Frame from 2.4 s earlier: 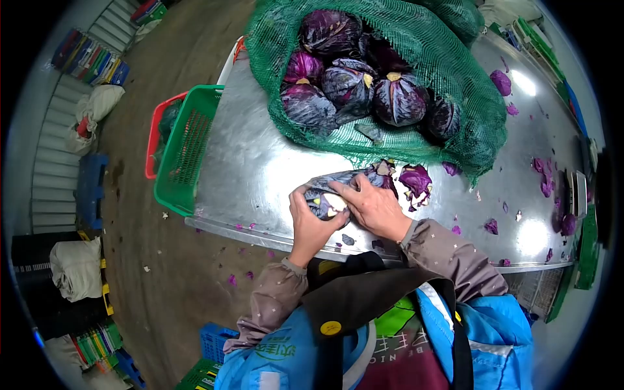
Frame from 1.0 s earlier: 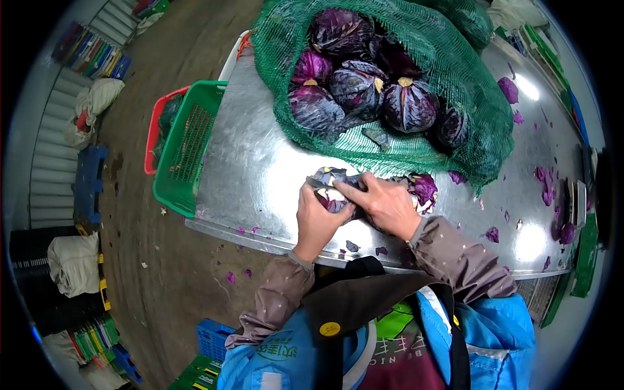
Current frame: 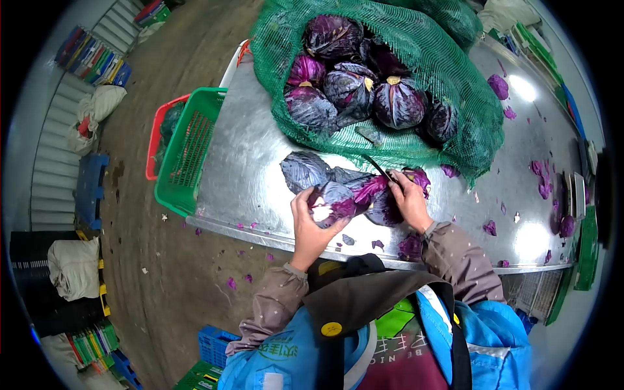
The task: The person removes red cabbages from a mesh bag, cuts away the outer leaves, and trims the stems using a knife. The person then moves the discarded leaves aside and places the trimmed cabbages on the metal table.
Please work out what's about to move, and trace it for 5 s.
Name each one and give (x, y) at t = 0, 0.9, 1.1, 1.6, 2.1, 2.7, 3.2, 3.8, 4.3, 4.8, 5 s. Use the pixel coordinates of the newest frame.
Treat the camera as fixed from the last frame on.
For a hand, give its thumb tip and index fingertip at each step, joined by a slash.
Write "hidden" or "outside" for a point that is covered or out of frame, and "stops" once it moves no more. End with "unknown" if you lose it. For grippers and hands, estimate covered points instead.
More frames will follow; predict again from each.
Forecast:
curved knife: (378, 169) (345, 158) (330, 191) (376, 152) (391, 163) (353, 179) (346, 185) (341, 172) (364, 156) (360, 163) (359, 166)
small red cabbage: (331, 205) (335, 201) (332, 201) (330, 206) (319, 201) (338, 197) (338, 195) (342, 190) (353, 200) (332, 207) (341, 207)
left hand: (345, 220)/(311, 188) (350, 214)/(314, 183) (350, 215)/(316, 183) (341, 228)/(309, 189) (328, 204)/(301, 185) (349, 210)/(316, 172) (353, 210)/(317, 177) (356, 199)/(324, 171) (364, 214)/(336, 180) (342, 217)/(308, 191) (351, 227)/(323, 187)
right hand: (392, 182)/(391, 166) (357, 171)/(354, 161) (349, 205)/(332, 187) (375, 169)/(379, 169) (394, 192)/(399, 189) (368, 195)/(355, 175) (364, 200)/(351, 181) (362, 186)/(348, 168) (372, 168)/(374, 161) (371, 192)/(374, 182) (373, 189)/(373, 173)

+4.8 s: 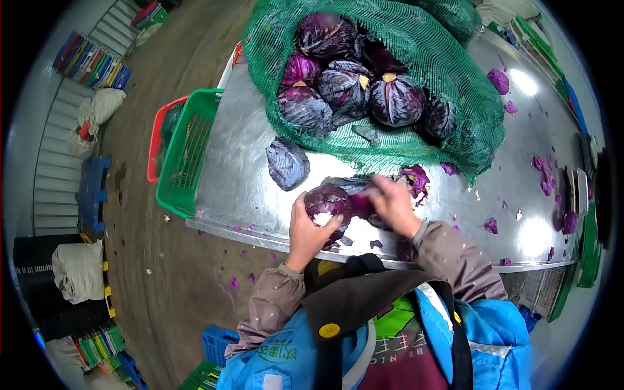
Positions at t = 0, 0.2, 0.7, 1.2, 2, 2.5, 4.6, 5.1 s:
curved knife: (356, 163) (355, 166) (351, 173) (368, 210) (346, 191) (360, 162) (344, 178) (367, 155)
small red cabbage: (329, 208) (337, 208) (343, 205) (338, 203) (341, 205) (326, 217) (310, 205) (305, 210)
magenta cabbage leaf: hidden hidden hidden hidden hidden hidden (347, 228) (355, 211)
left hand: (339, 218)/(304, 192) (348, 228)/(319, 188) (355, 223)/(324, 188) (350, 218)/(316, 186) (354, 224)/(323, 185) (330, 238)/(306, 196) (279, 205)/(309, 185) (268, 206)/(293, 194)
right hand: (368, 192)/(370, 182) (369, 190)/(369, 174) (358, 183)/(356, 173) (394, 219)/(379, 204) (346, 207)/(352, 189) (365, 183)/(369, 179) (341, 217)/(342, 164) (374, 193)/(367, 170)

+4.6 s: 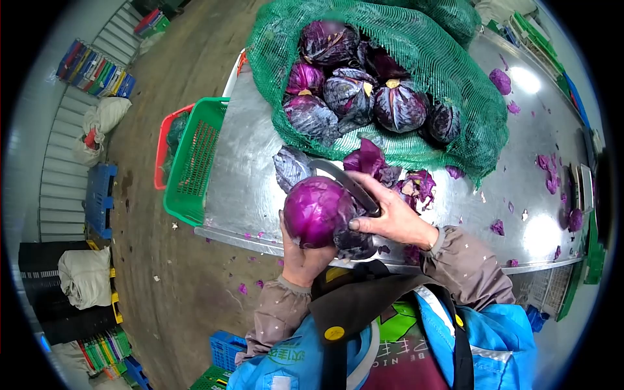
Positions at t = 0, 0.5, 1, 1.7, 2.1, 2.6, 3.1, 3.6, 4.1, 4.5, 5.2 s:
curved knife: (351, 185) (373, 162) (376, 177) (379, 203) (363, 181) (376, 243) (448, 246) (507, 243) (379, 126) (368, 139) (377, 201)
small red cabbage: (318, 212) (300, 218) (317, 229) (328, 236) (317, 228) (394, 245) (445, 211) (570, 172) stops
large red cabbage: (310, 117) (310, 117) (310, 117) (310, 117) (310, 117) (310, 117) (310, 117) (311, 122) (330, 151) (336, 163) (346, 199)
magenta cabbage leaf: (355, 234) (363, 217) (387, 146) (404, 144) stops
left hand: (288, 214)/(317, 193) (277, 214)/(301, 202) (286, 215)/(325, 210) (302, 240)/(322, 213) (328, 242)/(337, 213) (316, 217)/(357, 212) (429, 214)/(424, 194) (315, 101)/(290, 103) (344, 181)/(327, 153) (347, 188)/(307, 167) (352, 203)/(327, 166)
right hand: (349, 224)/(349, 172) (380, 199)/(374, 177) (396, 165)/(394, 128) (374, 203)/(375, 192) (355, 224)/(358, 196) (400, 247)/(399, 228) (464, 211)/(436, 212) (524, 229)/(515, 223) (373, 148)/(370, 137) (358, 166)/(366, 140) (366, 220)/(366, 218)

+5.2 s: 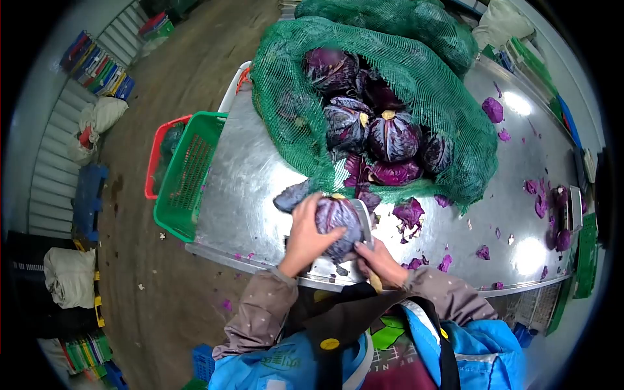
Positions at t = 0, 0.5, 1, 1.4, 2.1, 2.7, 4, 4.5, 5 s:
curved knife: (367, 229) (354, 224) (357, 195) (359, 201) (331, 214) (343, 201) (340, 197) (353, 189) (362, 181)
large red cabbage: (336, 227) (335, 224) (336, 214) (313, 239) (321, 233) (318, 240) (339, 227) stops
broad purple cabbage leaf: hidden hidden hidden hidden hidden (316, 217) (347, 194) stops
left hand: (343, 231)/(320, 194) (346, 231)/(314, 196) (352, 221)/(323, 192) (318, 263)/(286, 229) (341, 249)/(304, 221) (327, 264)/(293, 229) (356, 243)/(320, 212) (359, 240)/(324, 209) (349, 247)/(324, 208)
right hand: (355, 247)/(355, 245) (376, 244)/(371, 227) (371, 211)/(369, 203) (369, 224)/(367, 213) (347, 233)/(338, 214) (346, 218)/(344, 202) (365, 218)/(352, 198) (370, 213)/(358, 195) (371, 200)/(366, 183)

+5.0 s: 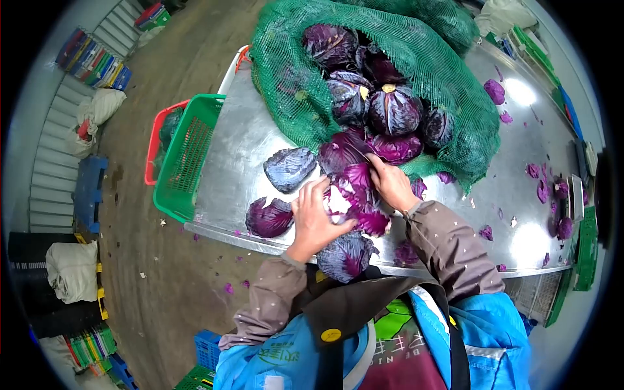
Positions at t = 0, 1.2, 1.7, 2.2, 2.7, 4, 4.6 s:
curved knife: (363, 154) hidden (353, 171) (382, 160) (400, 164) (379, 154) (344, 158)
large red cabbage: (341, 200) (343, 196) (352, 196) (320, 192) (336, 201) (340, 201) (346, 208)
left hand: (350, 220)/(325, 179) (358, 210)/(323, 177) (361, 209)/(330, 175) (310, 204)/(287, 185) (340, 220)/(315, 178) (351, 211)/(315, 178) (353, 229)/(323, 190)
right hand: (372, 173)/(367, 156) (367, 205)/(355, 178) (363, 175)/(361, 161) (381, 180)/(386, 178) (395, 185)/(400, 172) (376, 183)/(377, 166) (357, 174)/(355, 162)

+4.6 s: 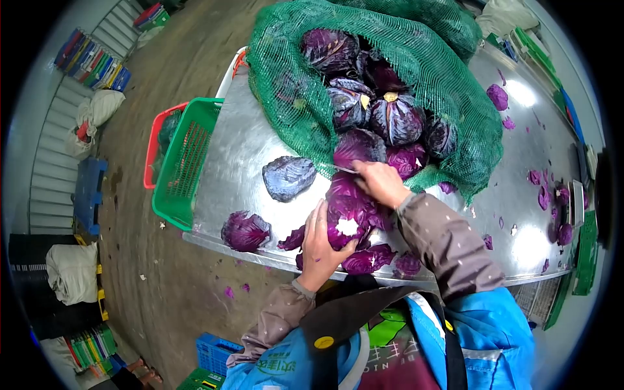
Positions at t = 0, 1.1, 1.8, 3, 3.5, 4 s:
curved knife: (343, 169) (338, 202) (332, 189) (396, 171) (430, 187) (394, 169)
large red cabbage: (345, 222) (341, 232) hidden (338, 208) (340, 217) (330, 231)
right hand: (357, 186)/(355, 174) (353, 223)/(356, 203) (346, 212)/(349, 192) (373, 211)/(374, 197) (415, 217)/(418, 202) (387, 196)/(393, 192)

